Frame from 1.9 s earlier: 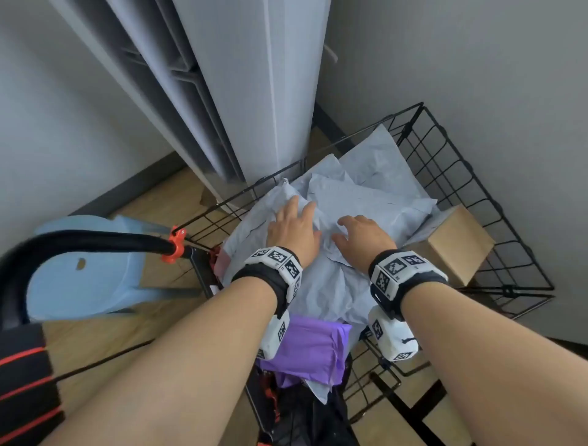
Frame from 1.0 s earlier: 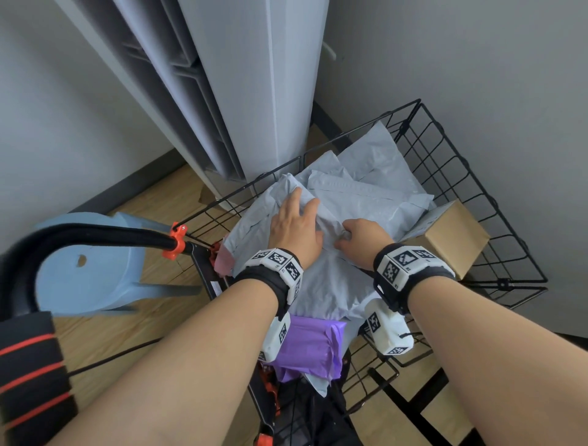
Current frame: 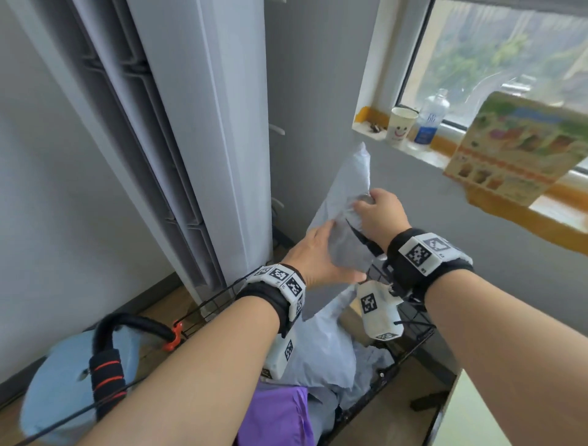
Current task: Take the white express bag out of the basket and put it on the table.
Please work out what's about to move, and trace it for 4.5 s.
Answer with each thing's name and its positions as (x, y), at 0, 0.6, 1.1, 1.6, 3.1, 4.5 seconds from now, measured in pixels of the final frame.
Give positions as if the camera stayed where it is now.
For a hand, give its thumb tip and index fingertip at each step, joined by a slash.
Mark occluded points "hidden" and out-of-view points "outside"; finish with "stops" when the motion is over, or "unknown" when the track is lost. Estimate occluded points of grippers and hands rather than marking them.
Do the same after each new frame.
white express bag: (338, 230) (378, 231) (446, 227) outside hidden hidden
left hand: (365, 277)/(339, 220) (331, 210)/(337, 210) (376, 189)/(385, 193) outside unknown
right hand: (360, 199)/(364, 211) (413, 165)/(394, 185) (475, 237)/(488, 223) outside unknown

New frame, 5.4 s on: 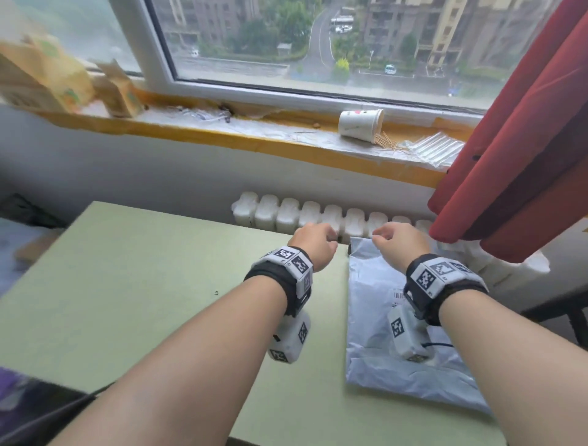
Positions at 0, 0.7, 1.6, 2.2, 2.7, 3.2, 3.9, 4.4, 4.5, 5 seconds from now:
left hand: (332, 240)/(333, 236) (76, 242)/(83, 232) outside outside outside outside outside outside outside outside
right hand: (377, 234)/(371, 235) (134, 217)/(137, 223) outside outside outside outside outside/(11, 252) outside outside outside

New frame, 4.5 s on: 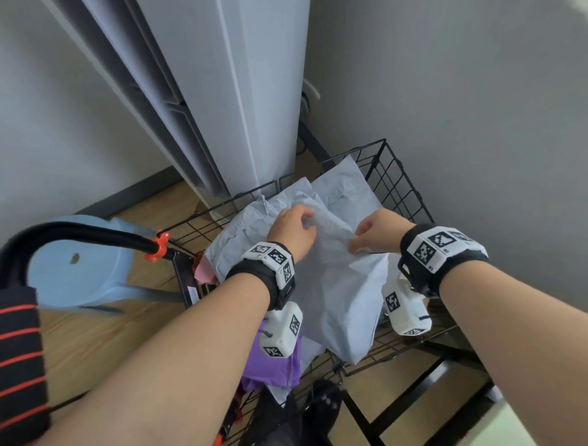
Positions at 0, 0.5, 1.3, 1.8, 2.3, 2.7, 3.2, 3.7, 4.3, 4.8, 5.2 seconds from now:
white express bag: (342, 276) (399, 227) (583, 196) outside outside hidden hidden hidden hidden outside hidden
left hand: (311, 226)/(313, 214) (427, 254)/(385, 184) (455, 125)/(448, 104) (551, 80)/(507, 116) outside unknown
right hand: (349, 250)/(364, 253) (424, 181)/(431, 196) outside outside outside unknown

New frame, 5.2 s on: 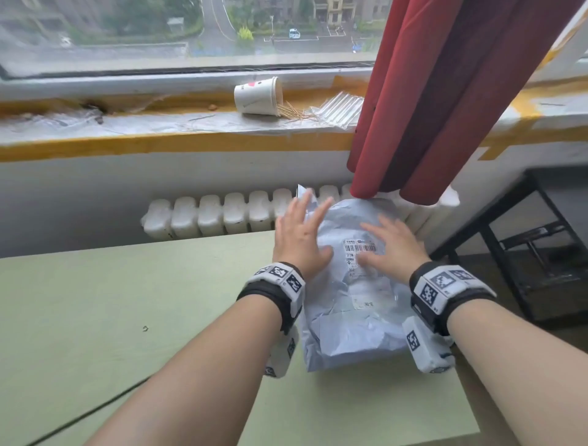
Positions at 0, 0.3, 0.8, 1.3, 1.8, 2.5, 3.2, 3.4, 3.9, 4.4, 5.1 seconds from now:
white express bag: (354, 280) (351, 282) (344, 275) (338, 271) (278, 249) stops
left hand: (331, 242)/(330, 196) (344, 279)/(330, 236) (334, 266)/(327, 231) (312, 263)/(300, 235) (240, 253)/(230, 230) outside outside outside outside outside outside
right hand: (356, 254)/(362, 221) (338, 279)/(345, 237) (346, 250)/(343, 235) (333, 241)/(331, 240) (281, 231)/(287, 244) outside outside outside outside outside outside

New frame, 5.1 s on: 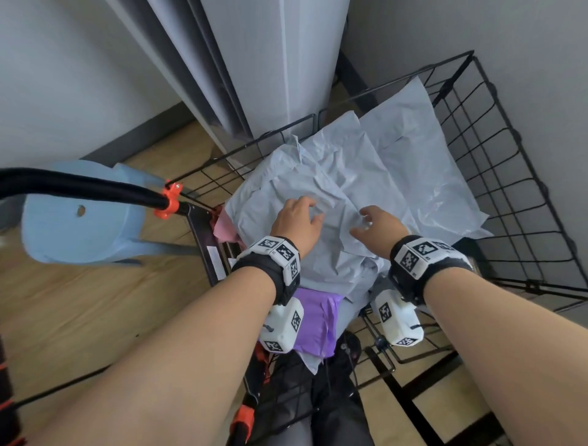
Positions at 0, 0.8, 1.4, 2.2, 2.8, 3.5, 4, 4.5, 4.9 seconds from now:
white express bag with red-marked label: (308, 225) (350, 232) (528, 253) outside hidden hidden hidden hidden outside
left hand: (320, 213)/(313, 203) (339, 185)/(322, 194) (553, 236)/(487, 175) unknown
right hand: (354, 228)/(361, 212) (393, 222)/(388, 221) outside unknown

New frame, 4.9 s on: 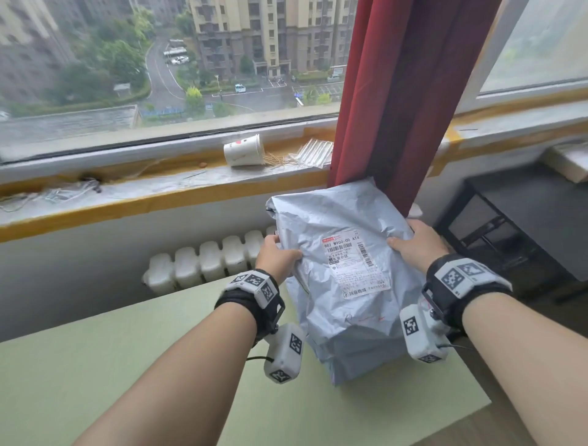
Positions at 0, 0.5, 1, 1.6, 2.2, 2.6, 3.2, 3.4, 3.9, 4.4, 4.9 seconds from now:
white express bag with red-marked label: (347, 262) (339, 280) (336, 285) (338, 289) (340, 285) (338, 285) (338, 285) (338, 285) hidden hidden hidden
left hand: (302, 256)/(288, 241) (296, 271)/(276, 257) (339, 289)/(323, 240) (341, 285)/(316, 241) (336, 277)/(311, 242) (304, 248)/(287, 233) (168, 284)/(152, 267) (61, 338)/(47, 318) outside unknown
right hand: (389, 239)/(397, 229) (371, 251)/(387, 239) (344, 261)/(336, 236) (341, 258)/(334, 238) (342, 254)/(333, 235) (323, 227)/(330, 242) (205, 245)/(220, 256) (109, 286)/(134, 294) outside outside outside

